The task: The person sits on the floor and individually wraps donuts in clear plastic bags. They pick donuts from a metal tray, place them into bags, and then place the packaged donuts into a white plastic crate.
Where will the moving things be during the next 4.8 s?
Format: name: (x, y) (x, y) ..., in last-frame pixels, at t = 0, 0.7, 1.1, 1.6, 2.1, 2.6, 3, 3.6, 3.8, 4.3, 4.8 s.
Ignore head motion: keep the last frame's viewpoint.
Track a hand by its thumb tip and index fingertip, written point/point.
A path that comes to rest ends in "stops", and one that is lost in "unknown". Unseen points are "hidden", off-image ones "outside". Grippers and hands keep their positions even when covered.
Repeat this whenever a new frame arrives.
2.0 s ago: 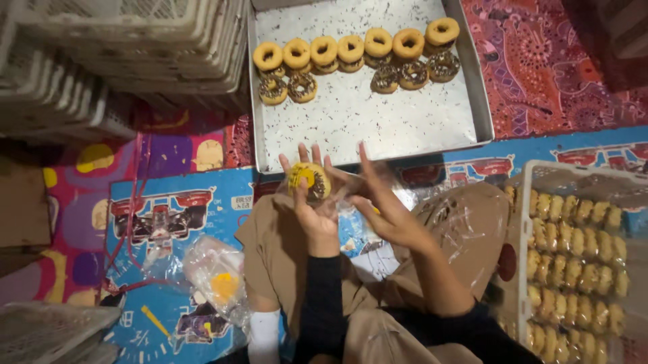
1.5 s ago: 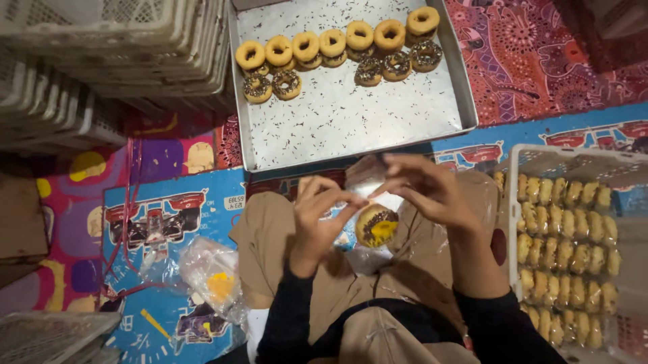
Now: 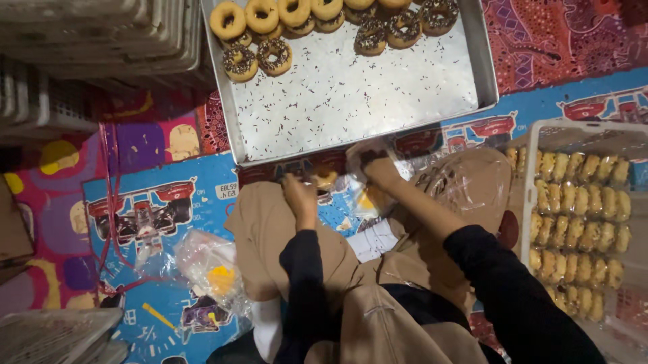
chocolate sprinkle donut: (371, 38) (371, 38) (374, 36) (333, 189) (327, 211) (324, 245) (322, 278) (298, 226) (307, 200) (331, 182) (329, 183)
clear bag with yellow logo: hidden (402, 156) (251, 192) (286, 171) (323, 196) (370, 243) (317, 262) (299, 225) (307, 200) (331, 182) (329, 183)
left hand: (316, 177)/(299, 174) (373, 212)/(363, 183) (218, 198)/(230, 186) (254, 169)/(274, 146) (305, 208)/(278, 185) (379, 267)/(374, 268) (314, 279)/(310, 276) (278, 234)/(278, 238) (291, 205)/(287, 208) (348, 178)/(332, 166) (407, 192)/(395, 177)
right hand: (366, 176)/(367, 172) (382, 210)/(377, 182) (355, 59)/(388, 47) (342, 194)/(344, 162) (340, 227)/(339, 212) (388, 264)/(385, 252) (412, 199)/(412, 176) (316, 222)/(319, 234) (353, 193)/(354, 189) (368, 185)/(368, 178) (411, 216)/(404, 207)

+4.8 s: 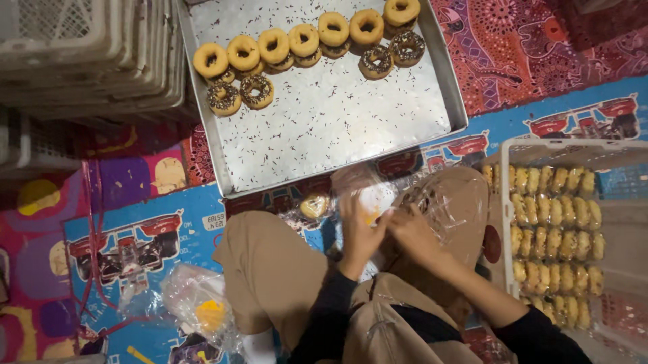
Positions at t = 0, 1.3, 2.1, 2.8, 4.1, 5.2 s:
chocolate sprinkle donut: (314, 206) (314, 206) (314, 206) (314, 206) (522, 240) (542, 172)
chocolate sprinkle donut: (376, 62) (335, 158) (335, 212) (334, 267) (520, 235) (512, 178)
clear bag with yellow logo: (314, 206) (314, 206) (314, 206) (314, 206) (522, 240) (543, 169)
clear bag with yellow logo: (373, 207) (268, 180) (316, 228) (332, 258) (516, 235) (512, 175)
left hand: (385, 210)/(372, 197) (234, 185)/(248, 168) (316, 243)/(320, 231) (329, 319)/(327, 314) (345, 224)/(336, 194) (355, 219)/(340, 191)
right hand: (392, 233)/(386, 225) (350, 174)/(370, 112) (347, 267)/(325, 230) (361, 254)/(355, 245) (516, 242)/(538, 236) (586, 176)/(601, 173)

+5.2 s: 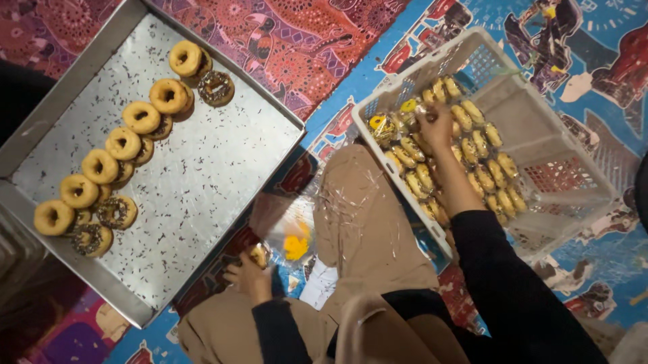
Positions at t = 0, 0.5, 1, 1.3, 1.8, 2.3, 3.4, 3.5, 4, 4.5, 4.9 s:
chocolate sprinkle donut in clear bag: (259, 256) (262, 262) (433, 94) (436, 108) stops
chocolate sprinkle donut: (216, 88) (216, 88) (216, 88) (216, 88) (216, 88) (216, 88) (236, 265) (245, 300) (202, 325) (236, 361) outside
clear bag with yellow logo: hidden hidden hidden hidden hidden (270, 262) (171, 313) (186, 312) (187, 343) outside outside
left hand: (276, 263)/(246, 249) (260, 263)/(259, 261) (247, 267)/(262, 251) (191, 325)/(198, 314) (215, 338)/(217, 326) (256, 286)/(257, 279) (126, 354)/(134, 327) (134, 353)/(143, 323) (178, 359)/(169, 325) outside outside
right hand: (426, 106)/(434, 97) (346, 219)/(341, 193) (431, 96)/(437, 85) (385, 125)/(389, 108) (277, 256)/(272, 250) (278, 282)/(272, 280) (217, 305)/(194, 253) (226, 348)/(209, 288) outside/(169, 361) outside (240, 355)/(223, 353)

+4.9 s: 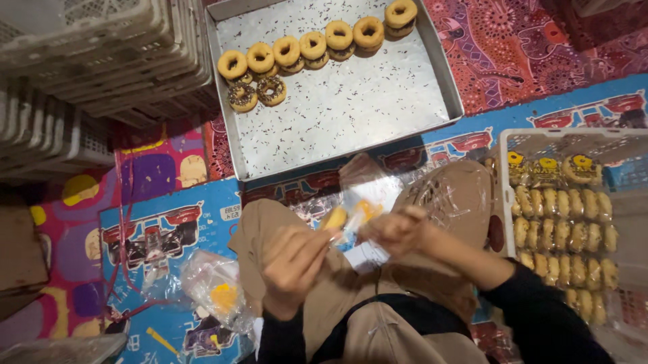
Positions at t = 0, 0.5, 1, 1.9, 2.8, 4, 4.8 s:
chocolate sprinkle donut: (335, 219) (291, 219) (310, 196) (311, 203) stops
chocolate sprinkle donut: (271, 90) (271, 90) (271, 90) (271, 90) (291, 187) (331, 239) (304, 220)
clear bag with yellow logo: (335, 219) (291, 218) (310, 196) (311, 203) stops
clear bag with yellow logo: hidden hidden hidden (222, 193) (270, 178) (329, 236) (303, 219)
left hand: (325, 242)/(323, 232) (270, 218)/(270, 219) (296, 197)/(291, 199) (198, 193)/(208, 191) (261, 185)/(265, 161) (320, 245)/(317, 238) (289, 224)/(282, 225)
right hand: (363, 215)/(360, 201) (304, 212)/(304, 210) (357, 185)/(357, 182) (261, 102)/(261, 127) (295, 207)/(284, 157) (388, 193)/(382, 179) (347, 207)/(350, 205)

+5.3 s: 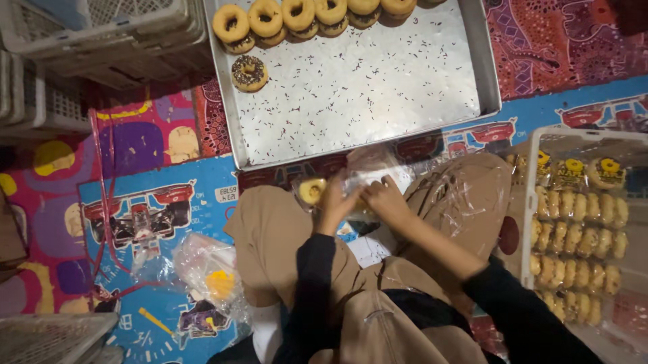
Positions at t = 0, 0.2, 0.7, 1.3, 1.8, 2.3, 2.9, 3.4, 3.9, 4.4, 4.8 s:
chocolate sprinkle donut: (313, 191) (313, 191) (313, 191) (313, 191) (313, 191) (313, 191) (313, 191) (313, 191) (313, 191) (328, 184) (404, 209)
chocolate sprinkle donut: (249, 73) (249, 73) (250, 74) (310, 190) (346, 197) (385, 233) (365, 239) (306, 207) (353, 230) (591, 206) (550, 203)
clear bag with yellow logo: (313, 191) (313, 191) (313, 191) (313, 191) (313, 191) (313, 191) (313, 191) (313, 191) (313, 191) (328, 184) (404, 209)
clear bag with yellow logo: (362, 186) (392, 175) (196, 224) (296, 187) (347, 199) (387, 235) (366, 240) (306, 208) (354, 230) (591, 203) (550, 200)
left hand: (361, 184)/(348, 169) (417, 217)/(417, 213) (158, 242)/(161, 225) (261, 191)/(275, 172) (332, 208)/(313, 180) (396, 279)/(402, 271) (367, 277)/(369, 270) (286, 194)/(284, 199) (332, 218)/(317, 202) (332, 194)/(323, 183) (410, 221)/(387, 175)
right hand: (368, 201)/(364, 195) (397, 203)/(390, 185) (246, 96)/(247, 46) (320, 221)/(352, 162) (369, 226)/(388, 188) (419, 264)/(410, 255) (385, 253)/(383, 249) (329, 196)/(326, 193) (365, 241)/(356, 227) (587, 203)/(608, 202) (534, 233)/(541, 188)

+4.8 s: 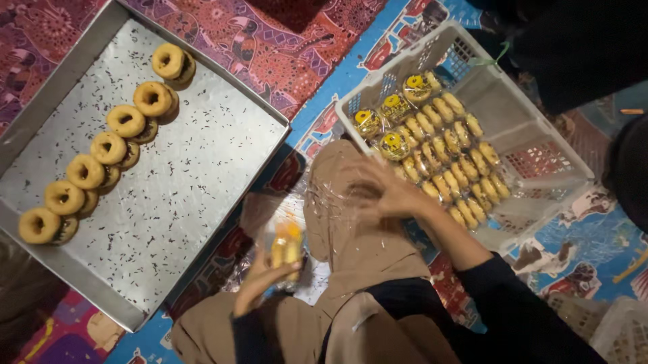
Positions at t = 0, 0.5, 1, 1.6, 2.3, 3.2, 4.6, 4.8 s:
chocolate sprinkle donut: (278, 253) (435, 114) (427, 107) (424, 136) stops
chocolate sprinkle donut: (293, 253) (421, 119) (407, 142) stops
golden-brown donut with sprinkled side: (152, 99) (152, 99) (152, 99) (152, 99) (152, 99) (152, 99) (189, 317) (202, 329)
clear bag with yellow logo: (278, 253) (435, 114) (425, 106) (424, 133) stops
clear bag with yellow logo: (293, 253) (424, 115) (405, 140) stops
clear bag with yellow logo: hidden hidden hidden hidden hidden (103, 323) (159, 336) (158, 348)
left hand: (294, 266)/(262, 237) (288, 219)/(313, 196) (217, 277)/(237, 253) outside (225, 324)/(192, 332) (68, 337)/(78, 325) (138, 351)/(127, 326) outside/(109, 346)
right hand: (358, 215)/(344, 172) (428, 119)/(439, 111) (430, 95)/(437, 99) outside (260, 265)/(262, 263) (147, 217)/(160, 210) (188, 350)/(152, 331) outside/(157, 340)

